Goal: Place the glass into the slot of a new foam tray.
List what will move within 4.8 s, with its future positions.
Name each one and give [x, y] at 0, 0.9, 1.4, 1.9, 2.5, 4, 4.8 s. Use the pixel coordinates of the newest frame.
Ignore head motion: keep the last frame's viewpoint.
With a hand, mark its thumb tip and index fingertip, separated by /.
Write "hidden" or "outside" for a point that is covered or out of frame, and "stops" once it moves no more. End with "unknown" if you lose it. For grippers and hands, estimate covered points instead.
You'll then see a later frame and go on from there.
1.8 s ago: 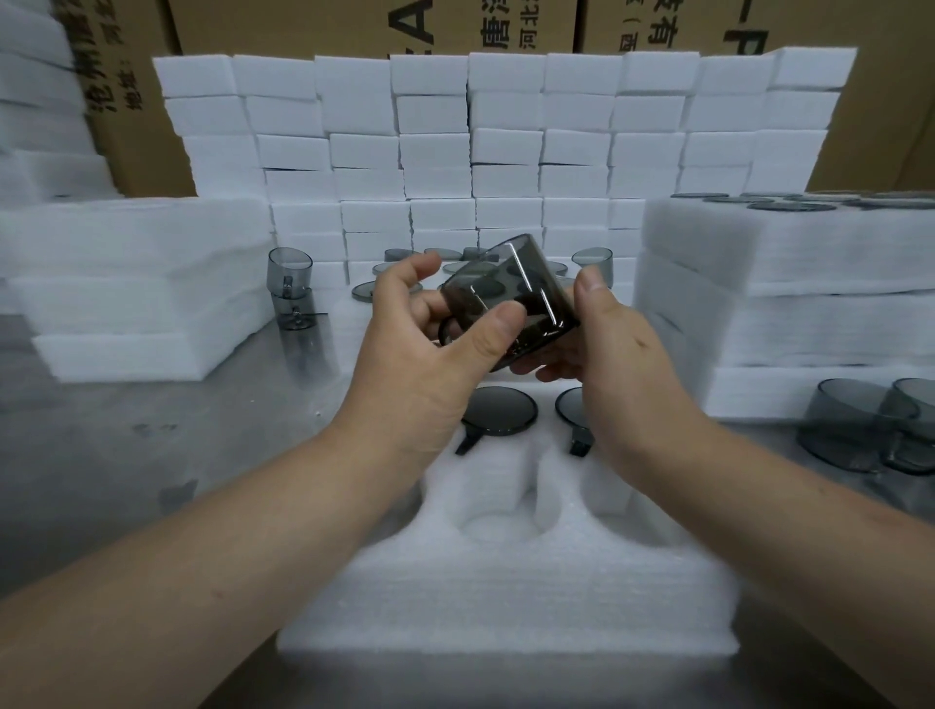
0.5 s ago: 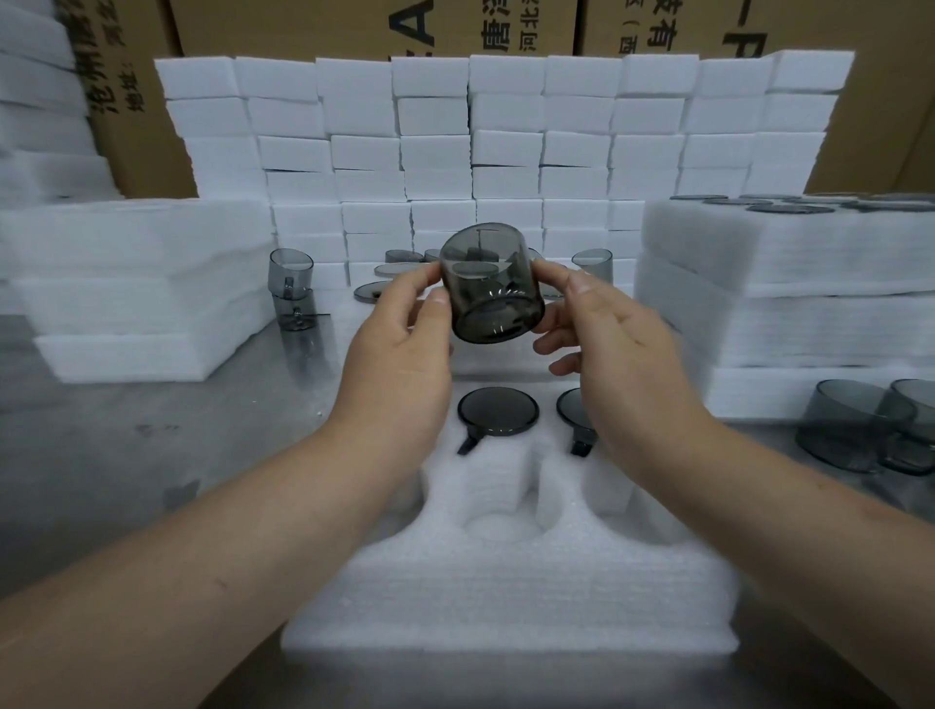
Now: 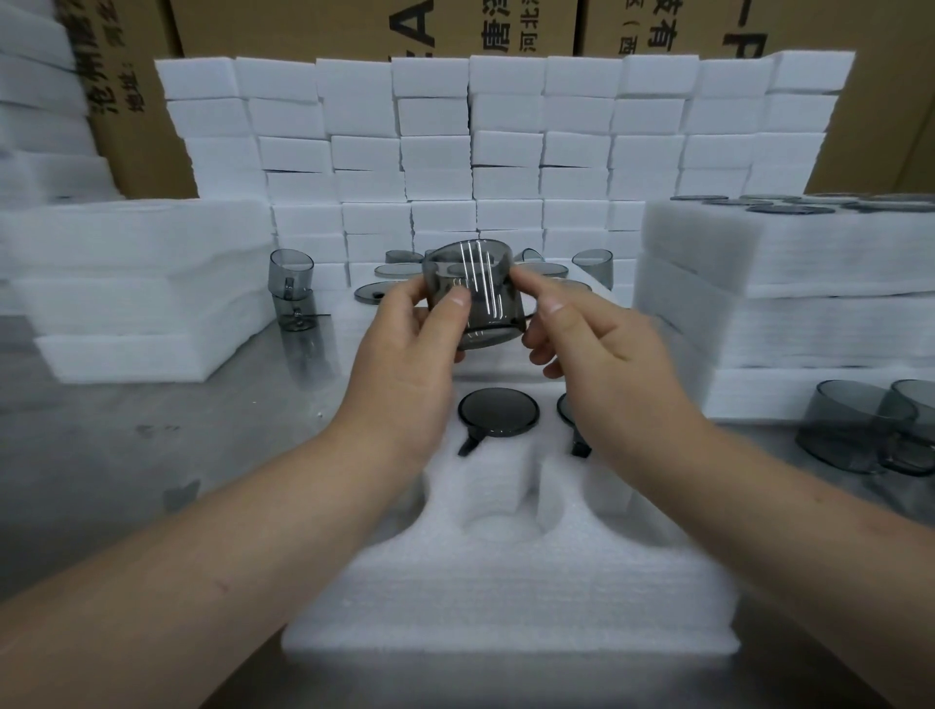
dark smoked glass mug: [475, 292] [472, 292] [471, 300] [478, 304] [491, 296] [467, 294] [514, 297]
left hand: [459, 281]/[473, 280] [469, 268]/[456, 285] [421, 249]/[462, 289] [381, 258]/[497, 298] [396, 268]/[480, 310] [501, 304]/[398, 231] [496, 308]/[527, 247]
right hand: [535, 298]/[498, 263] [558, 324]/[566, 238] [524, 309]/[520, 259] [531, 291]/[525, 284] [538, 287]/[525, 305] [547, 310]/[560, 265] [523, 309]/[565, 227]

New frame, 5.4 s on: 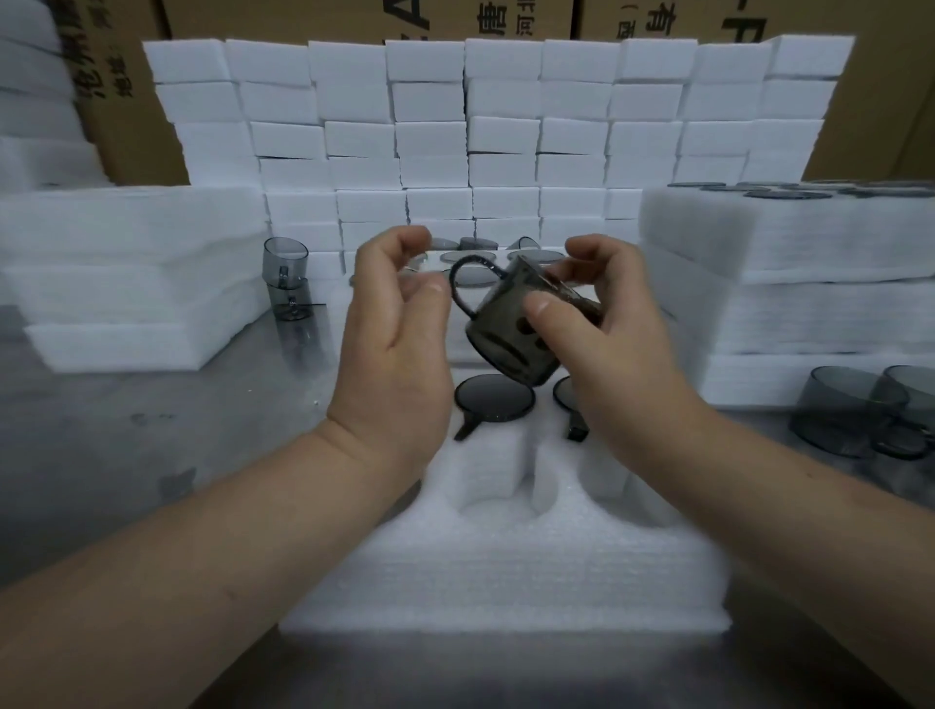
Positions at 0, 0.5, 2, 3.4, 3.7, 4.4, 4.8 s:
dark smoked glass mug: [523, 322] [515, 360] [514, 408] [506, 460] [514, 465] [522, 485] [548, 441]
left hand: [436, 279]/[451, 237] [379, 243]/[488, 273] [485, 340]/[543, 352] [506, 370]/[516, 389] [562, 401]/[569, 394] [558, 380]/[529, 407] [595, 440]/[550, 442]
right hand: [528, 298]/[552, 248] [512, 339]/[497, 272] [577, 271]/[535, 281] [544, 284]/[511, 315] [544, 283]/[511, 315] [537, 280]/[509, 320] [537, 277]/[509, 321]

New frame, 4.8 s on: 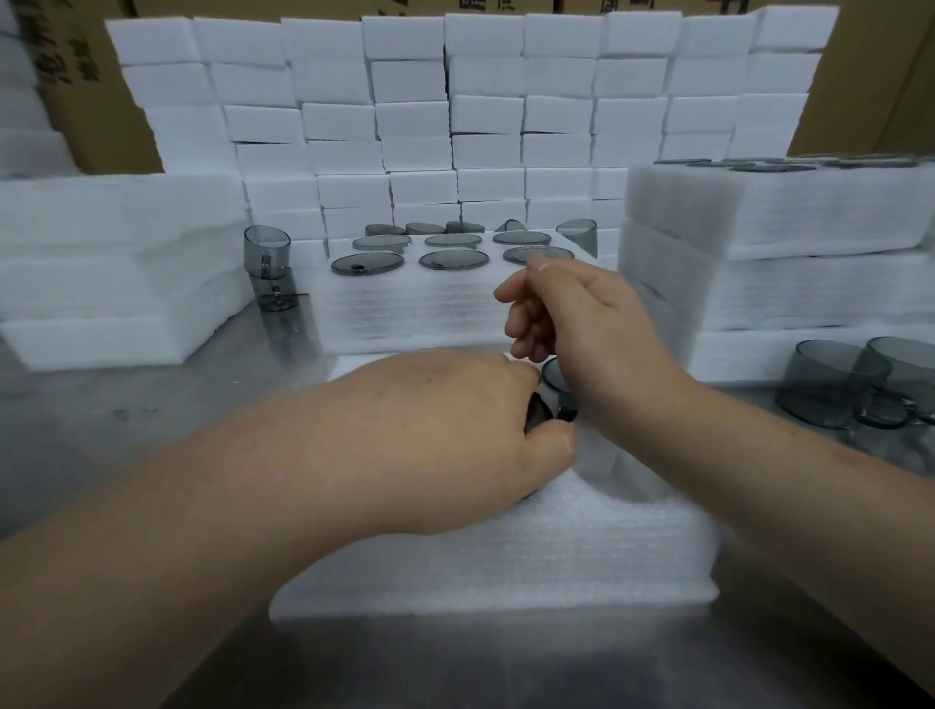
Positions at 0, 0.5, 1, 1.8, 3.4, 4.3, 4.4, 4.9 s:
dark smoked glass mug: [536, 421] [540, 435] [545, 451] [493, 463] stops
grey glass mug: [425, 228] [425, 228] [425, 228] [425, 228] hidden [420, 211] [415, 189] [422, 46]
left hand: [582, 418]/[539, 423] [578, 432]/[561, 399] [576, 451]/[564, 383] [531, 359]/[527, 380] unknown
right hand: [522, 257]/[494, 302] [511, 266]/[486, 310] [490, 280]/[475, 326] [497, 276]/[476, 319] [456, 355]/[437, 363] [452, 354]/[436, 363] [447, 354]/[439, 365] [491, 286]/[457, 290]

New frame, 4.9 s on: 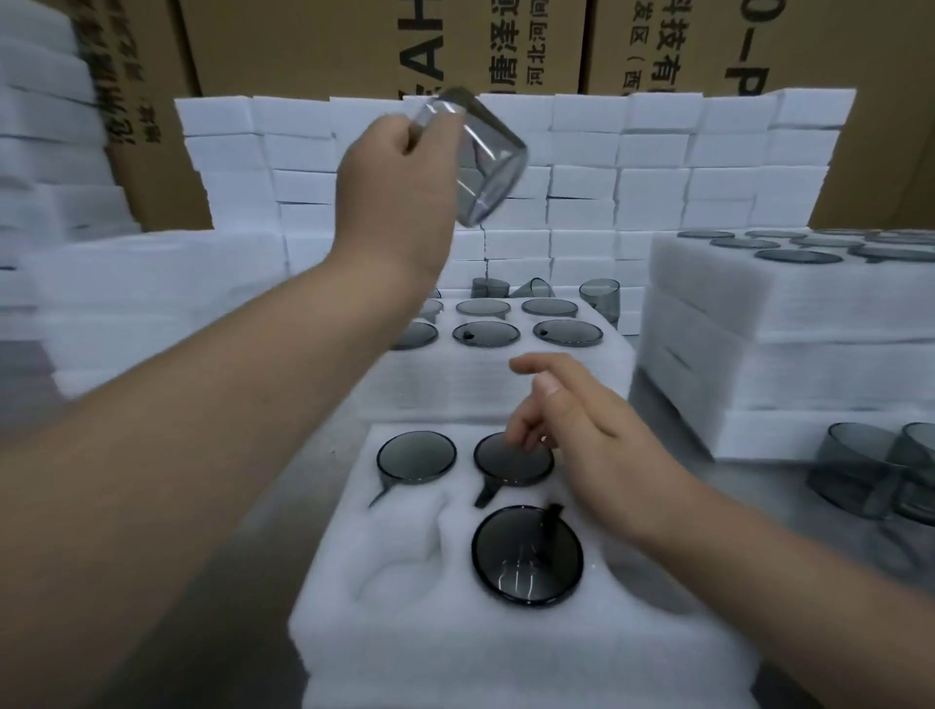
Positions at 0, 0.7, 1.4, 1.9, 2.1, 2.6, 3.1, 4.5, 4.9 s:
grey glass mug: [470, 158] [488, 401] [514, 383] [528, 358] [514, 359] [494, 354] [508, 347] [494, 350] [494, 361]
left hand: [438, 104]/[432, 154] [414, 346]/[474, 380] [471, 360]/[494, 313] [473, 367]/[526, 376] [491, 363]/[536, 367] [515, 381]/[471, 334] [527, 400]/[491, 326] [533, 414]/[489, 337] [522, 414]/[490, 338]
right hand: [529, 380]/[493, 377] [494, 435]/[503, 324] [486, 441]/[517, 302] [517, 411]/[550, 310] [509, 400]/[511, 312] [518, 395]/[517, 331] [548, 364]/[537, 319] [543, 379]/[531, 326] [540, 380]/[520, 328]

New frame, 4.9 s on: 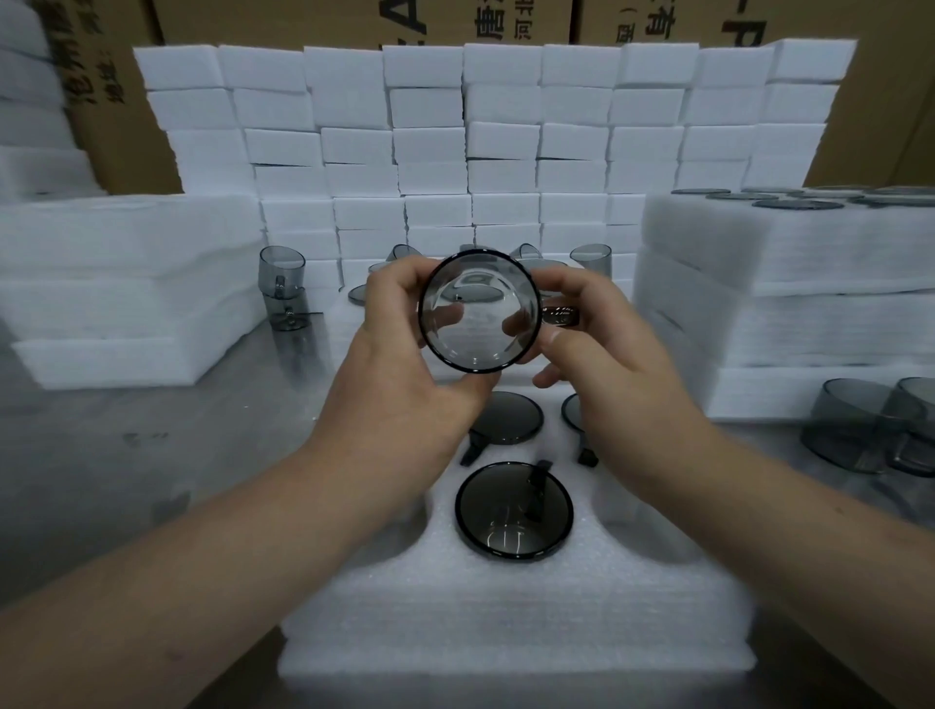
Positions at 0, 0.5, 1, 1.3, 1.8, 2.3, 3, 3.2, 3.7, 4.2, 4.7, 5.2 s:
grey glass mug: [479, 310] [484, 296] [462, 286] [469, 298] [480, 307] [479, 301] [393, 406] [368, 449] [367, 483] [370, 496] [371, 529] [368, 544]
left hand: [510, 368]/[473, 282] [529, 363]/[480, 284] [493, 308]/[428, 234] [421, 278]/[453, 242] [391, 278]/[460, 265] [426, 267]/[452, 250] [411, 452]/[491, 345] [380, 540]/[467, 370] [408, 568]/[399, 422] [497, 598]/[448, 426] [552, 433]/[521, 368] [555, 455]/[525, 359]
right hand: [528, 328]/[507, 275] [535, 318]/[520, 274] [519, 324]/[526, 250] [521, 313]/[523, 262] [536, 297]/[530, 305] [539, 309]/[523, 275] [528, 321]/[502, 285] [524, 327]/[502, 295] [512, 340]/[490, 316] [506, 343]/[484, 324] [503, 326]/[483, 330] [523, 321]/[483, 333]

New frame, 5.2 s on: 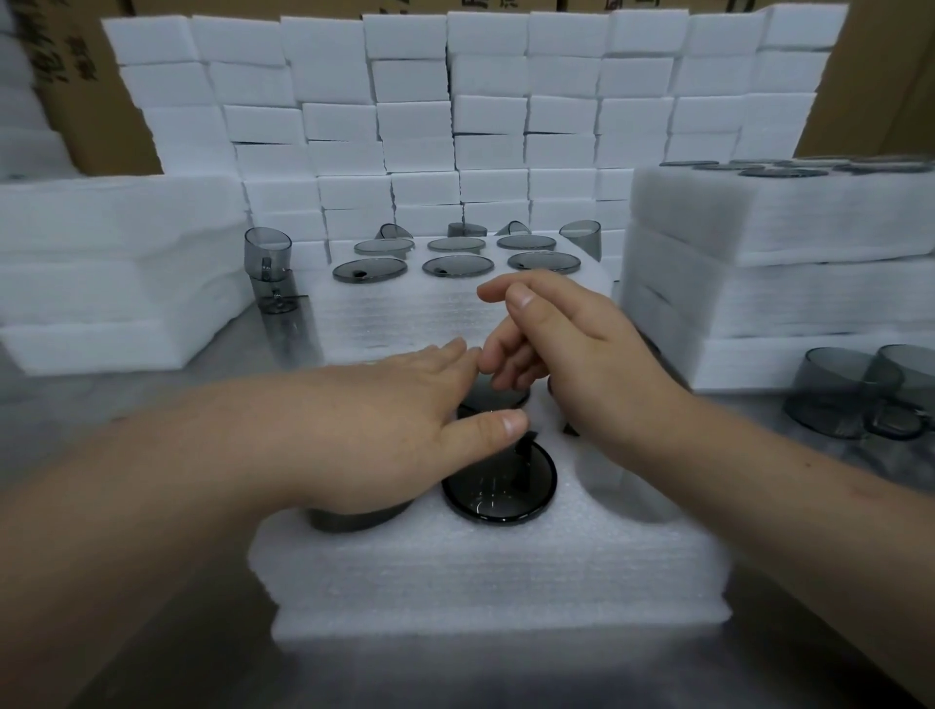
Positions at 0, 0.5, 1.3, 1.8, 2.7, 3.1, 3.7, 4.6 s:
grey glass mug: [358, 515] hidden hidden [361, 492] stops
grey glass mug: [393, 231] [393, 231] [393, 231] [393, 231] [393, 231] [394, 210] [394, 181] [488, 257]
left hand: [536, 421]/[511, 332] [530, 466]/[501, 359] [520, 471]/[506, 371] [471, 418]/[492, 377] [397, 202]/[407, 225] unknown
right hand: [505, 291]/[467, 305] [501, 294]/[463, 313] [489, 305]/[455, 334] [464, 325]/[456, 358] [449, 358]/[442, 369] [444, 363]/[437, 323] [448, 367]/[433, 338] [530, 273]/[479, 299]

